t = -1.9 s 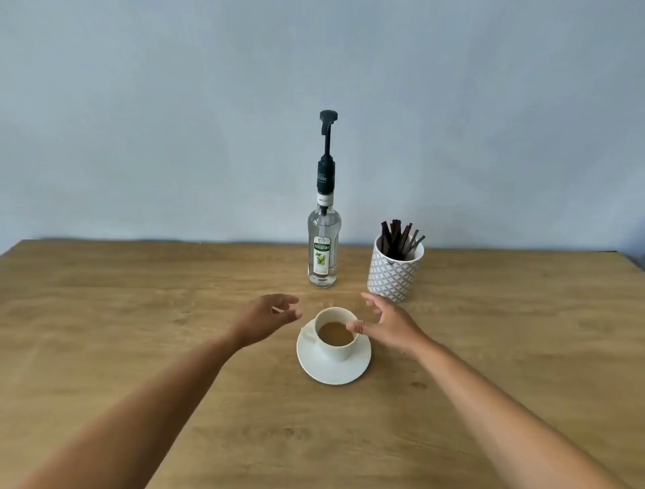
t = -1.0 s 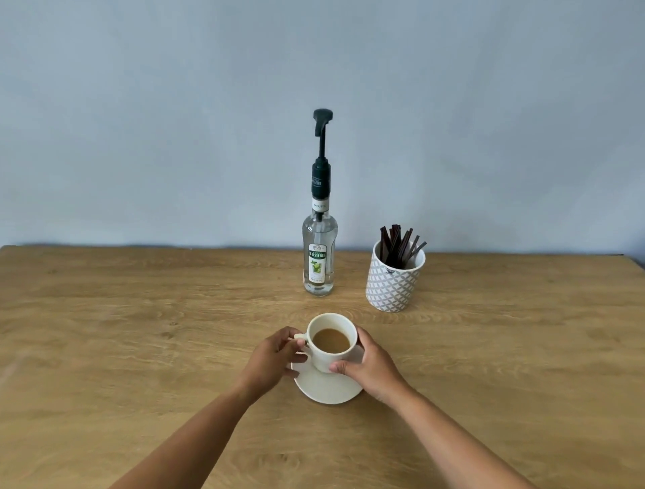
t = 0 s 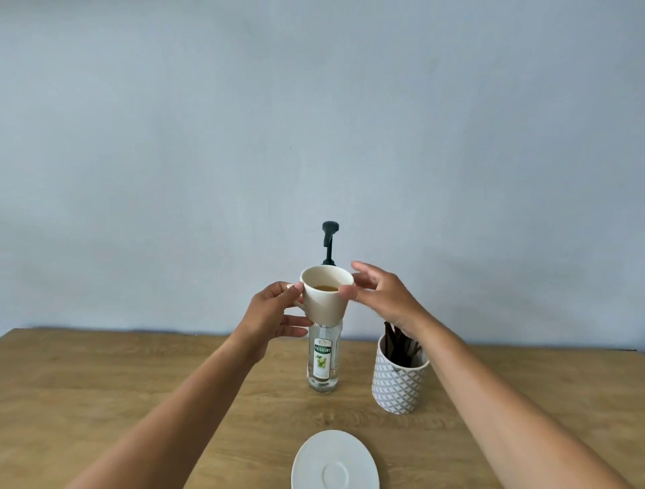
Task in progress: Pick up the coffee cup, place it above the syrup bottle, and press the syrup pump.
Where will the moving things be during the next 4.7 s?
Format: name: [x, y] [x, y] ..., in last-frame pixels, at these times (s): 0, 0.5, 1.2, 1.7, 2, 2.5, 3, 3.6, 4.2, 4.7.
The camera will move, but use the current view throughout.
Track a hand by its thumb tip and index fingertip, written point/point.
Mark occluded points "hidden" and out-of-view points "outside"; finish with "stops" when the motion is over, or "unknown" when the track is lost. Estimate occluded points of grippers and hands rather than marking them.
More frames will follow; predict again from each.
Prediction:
white coffee cup: [326, 294] [323, 281] [318, 276] [320, 274] [320, 274] [320, 273] [322, 271] [322, 273] stops
left hand: [303, 284]/[303, 298] [300, 273]/[301, 286] [294, 267]/[294, 283] [297, 266]/[298, 280] stops
right hand: [339, 288]/[349, 263] [312, 203]/[324, 231] [290, 212]/[304, 234] [303, 222]/[305, 236] [294, 217]/[304, 235] [302, 222]/[305, 238] [295, 218]/[305, 237] [294, 212]/[306, 235] [297, 226]/[308, 240] [292, 223]/[307, 237]

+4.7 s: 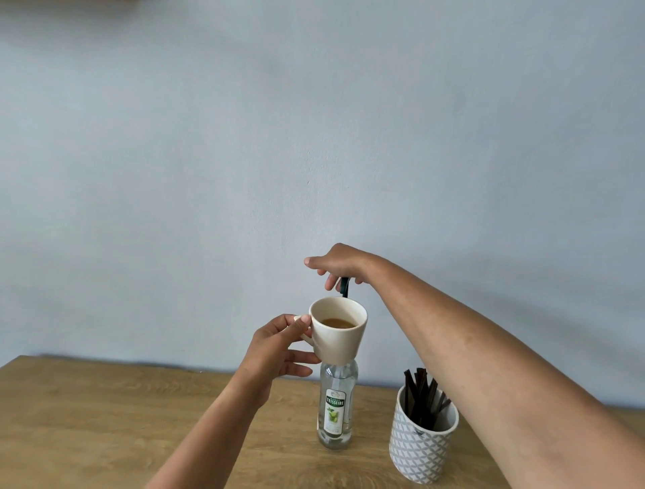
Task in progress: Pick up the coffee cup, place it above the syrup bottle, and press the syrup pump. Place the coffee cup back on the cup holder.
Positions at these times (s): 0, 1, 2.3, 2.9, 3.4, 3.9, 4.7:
white coffee cup: [338, 329] [339, 329] [345, 365] [346, 466] outside outside outside
left hand: [311, 316]/[313, 330] [314, 316]/[315, 331] [318, 354]/[319, 366] [316, 461]/[313, 474] outside outside outside
right hand: [306, 262]/[321, 276] [309, 274]/[319, 280] [383, 279]/[367, 295] [377, 426]/[360, 451] outside outside [416, 410]/[406, 404]

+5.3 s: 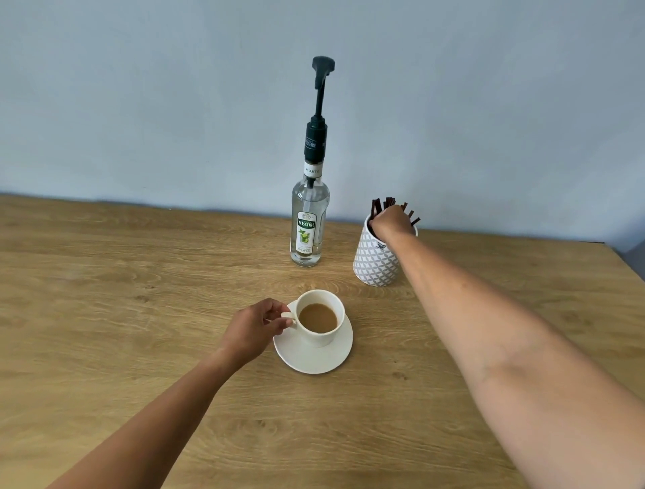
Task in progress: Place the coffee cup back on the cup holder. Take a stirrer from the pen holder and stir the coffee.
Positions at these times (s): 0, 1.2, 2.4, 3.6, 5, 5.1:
dark brown stirrer: hidden [348, 292] [323, 319] [328, 319] [333, 314] [328, 318]
right hand: [376, 210]/[384, 209] [360, 283]/[355, 281] [324, 318]/[316, 315] [331, 319]/[323, 314] [337, 315]/[325, 310] [331, 318]/[319, 314]

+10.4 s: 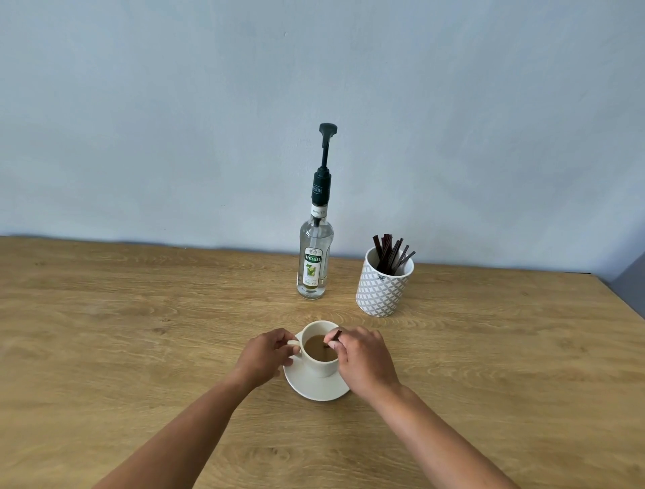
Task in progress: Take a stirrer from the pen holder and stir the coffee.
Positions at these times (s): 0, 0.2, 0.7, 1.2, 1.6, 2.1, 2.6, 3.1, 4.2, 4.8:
left hand: [295, 348]/[297, 347] [294, 348]/[297, 347] [295, 348]/[297, 347] [295, 349]/[297, 348] [295, 349]/[297, 347] [295, 349]/[297, 348] [295, 349]/[296, 348] [295, 349]/[296, 348] [295, 349]/[297, 347] [267, 351]/[266, 336]

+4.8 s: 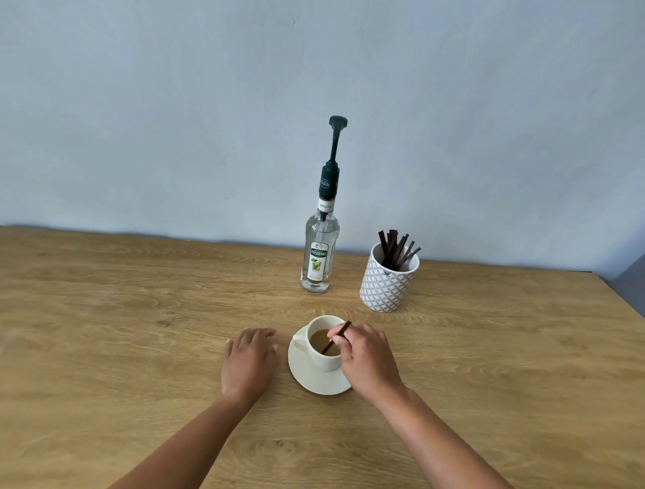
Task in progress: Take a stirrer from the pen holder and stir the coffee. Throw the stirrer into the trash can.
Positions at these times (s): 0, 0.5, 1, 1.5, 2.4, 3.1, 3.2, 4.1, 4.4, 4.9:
dark brown stirrer: [337, 338] [335, 337] [341, 342] [341, 340] [349, 336] [362, 347] [363, 349] outside outside outside
left hand: [272, 345]/[270, 330] [272, 355]/[265, 333] [272, 356]/[266, 333] [272, 359]/[267, 335] [270, 364]/[267, 339] [270, 364]/[267, 338] [269, 366]/[266, 339] outside/[421, 454] outside/[469, 468] outside/[468, 457]
right hand: [338, 335]/[329, 331] [337, 339]/[328, 335] [339, 343]/[333, 340] [340, 340]/[334, 336] [352, 337]/[346, 331] [365, 350]/[359, 341] [366, 350]/[359, 342] outside outside outside

